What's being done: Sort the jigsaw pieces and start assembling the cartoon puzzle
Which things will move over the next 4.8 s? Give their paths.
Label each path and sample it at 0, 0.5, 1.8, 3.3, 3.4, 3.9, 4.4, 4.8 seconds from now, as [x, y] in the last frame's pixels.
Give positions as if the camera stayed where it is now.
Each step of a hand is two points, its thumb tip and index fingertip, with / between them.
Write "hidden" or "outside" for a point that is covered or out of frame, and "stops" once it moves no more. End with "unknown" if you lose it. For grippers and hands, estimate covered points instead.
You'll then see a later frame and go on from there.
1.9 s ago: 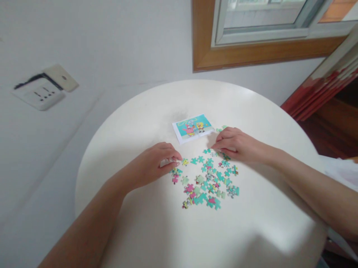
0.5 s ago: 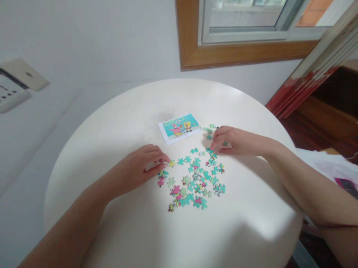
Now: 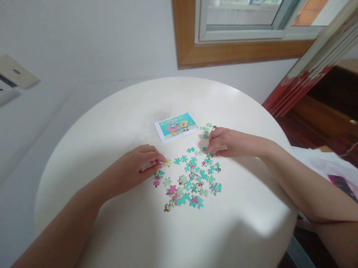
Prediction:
left hand: [161, 164]/[164, 165] [160, 164]/[164, 164] [160, 166]/[164, 166] [160, 166]/[164, 166] [159, 167]/[163, 166] [170, 172]/[176, 173] [175, 179]/[185, 179] [173, 175]/[182, 175]
right hand: [214, 155]/[208, 157] [213, 161]/[207, 164] [207, 157]/[201, 160] [207, 164]/[203, 164] [208, 165]/[202, 164] [202, 172]/[197, 173] [220, 185]/[214, 189] [210, 177]/[210, 184]

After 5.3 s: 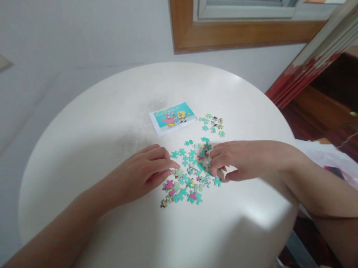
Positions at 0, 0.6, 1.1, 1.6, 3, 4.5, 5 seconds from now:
teal jigsaw piece: [217, 181] [217, 184] [217, 184] [219, 184] [215, 127] hidden [206, 127]
right hand: [225, 177]/[223, 185] [224, 186]/[218, 188] [226, 181]/[218, 188] [224, 187]/[218, 187] [219, 129]/[213, 129] [206, 158]/[198, 162] [189, 196]/[185, 194]

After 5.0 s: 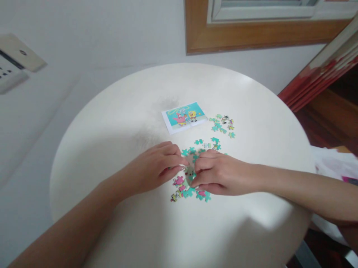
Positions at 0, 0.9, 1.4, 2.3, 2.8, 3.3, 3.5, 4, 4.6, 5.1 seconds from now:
teal jigsaw piece: [189, 191] [191, 192] [194, 192] [193, 197] [197, 168] [234, 122] [236, 123] [233, 124] hidden hidden
left hand: [181, 166]/[184, 170] [181, 166]/[185, 169] [180, 165]/[186, 167] [180, 166]/[185, 167] [180, 165]/[185, 167] [175, 156]/[183, 154] [176, 156]/[183, 155] stops
right hand: [198, 192]/[194, 190] [197, 190]/[190, 191] [200, 188]/[193, 191] [194, 199]/[195, 198] [202, 169]/[196, 169] [231, 119]/[232, 121] [233, 119]/[234, 121] [230, 119]/[233, 120] [199, 167]/[191, 162] [190, 177]/[190, 169]

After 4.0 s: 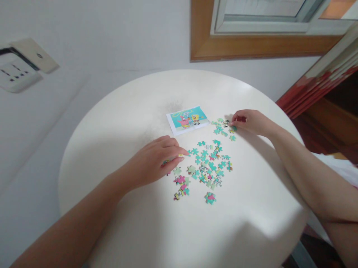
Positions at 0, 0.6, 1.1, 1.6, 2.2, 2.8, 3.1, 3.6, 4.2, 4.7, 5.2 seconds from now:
pale green face-down jigsaw piece: [191, 170] [191, 170] [192, 170] [195, 174] [235, 124] [231, 129] hidden hidden hidden hidden hidden
pale green face-down jigsaw piece: [187, 181] [187, 181] [187, 181] [187, 181] [187, 181] [187, 181] [187, 181] [187, 181] [190, 183] [191, 181] [217, 130]
left hand: [180, 158]/[186, 156] [179, 157]/[185, 156] [179, 158]/[186, 158] [179, 159]/[186, 159] [181, 158]/[186, 158] [180, 158]/[186, 158] [180, 158]/[185, 158] [175, 180]/[178, 185] [168, 170]/[175, 173] [188, 184]/[187, 188] [183, 162]/[191, 156]
right hand: [231, 123]/[234, 124] [202, 167]/[194, 162] [193, 176]/[193, 169] [194, 176]/[196, 175] [232, 124]/[236, 127] [228, 127]/[230, 129] [215, 147]/[211, 149] [198, 186]/[190, 183] [194, 187]/[189, 182] [195, 184]/[193, 184] [217, 129]/[215, 132]

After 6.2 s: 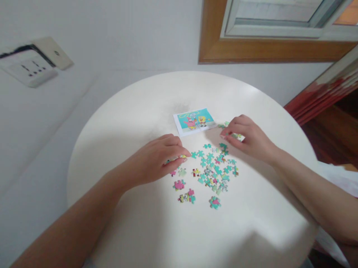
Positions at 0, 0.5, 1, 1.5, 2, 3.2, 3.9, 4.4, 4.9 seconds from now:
pale green face-down jigsaw piece: [182, 172] [182, 172] [187, 169] [187, 169] [188, 169] [191, 171] [191, 171] [192, 171] [194, 172]
left hand: [183, 158]/[189, 159] [171, 159]/[177, 164] [170, 159]/[177, 163] [182, 171]/[187, 168] [184, 172]/[186, 167] [178, 161]/[181, 163] [178, 167]/[182, 167] [184, 175]/[186, 170] [189, 172]/[188, 175]
right hand: [225, 137]/[221, 138] [197, 184]/[184, 173] [198, 172]/[188, 165] [195, 174]/[190, 166] [194, 175]/[189, 166] [198, 172]/[195, 171] [195, 177]/[188, 167] [197, 176]/[191, 171] [196, 176]/[194, 170]

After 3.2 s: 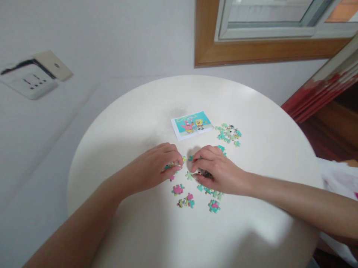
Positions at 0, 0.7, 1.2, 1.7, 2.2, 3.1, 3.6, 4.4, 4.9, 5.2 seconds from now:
pale green face-down jigsaw piece: [190, 176] [190, 176] [191, 175] [193, 176] [203, 156] [231, 129] hidden hidden hidden hidden
small magenta jigsaw piece: [172, 177] [172, 177] [172, 177] [172, 177] [172, 177] [172, 177] [172, 177] [181, 179] stops
left hand: [176, 166]/[179, 168] [177, 172]/[181, 171] [183, 180]/[185, 175] [188, 176]/[187, 180] [185, 167]/[190, 163] [177, 153]/[184, 154] [168, 163]/[171, 162] [176, 172]/[177, 171] [173, 173]/[174, 172] [173, 173]/[173, 168]
right hand: [196, 176]/[193, 175] [194, 181]/[187, 171] [196, 180]/[190, 175] [195, 180]/[193, 174] [206, 155]/[205, 156] [230, 124]/[231, 126] [220, 150]/[213, 151] [205, 173]/[198, 172] stops

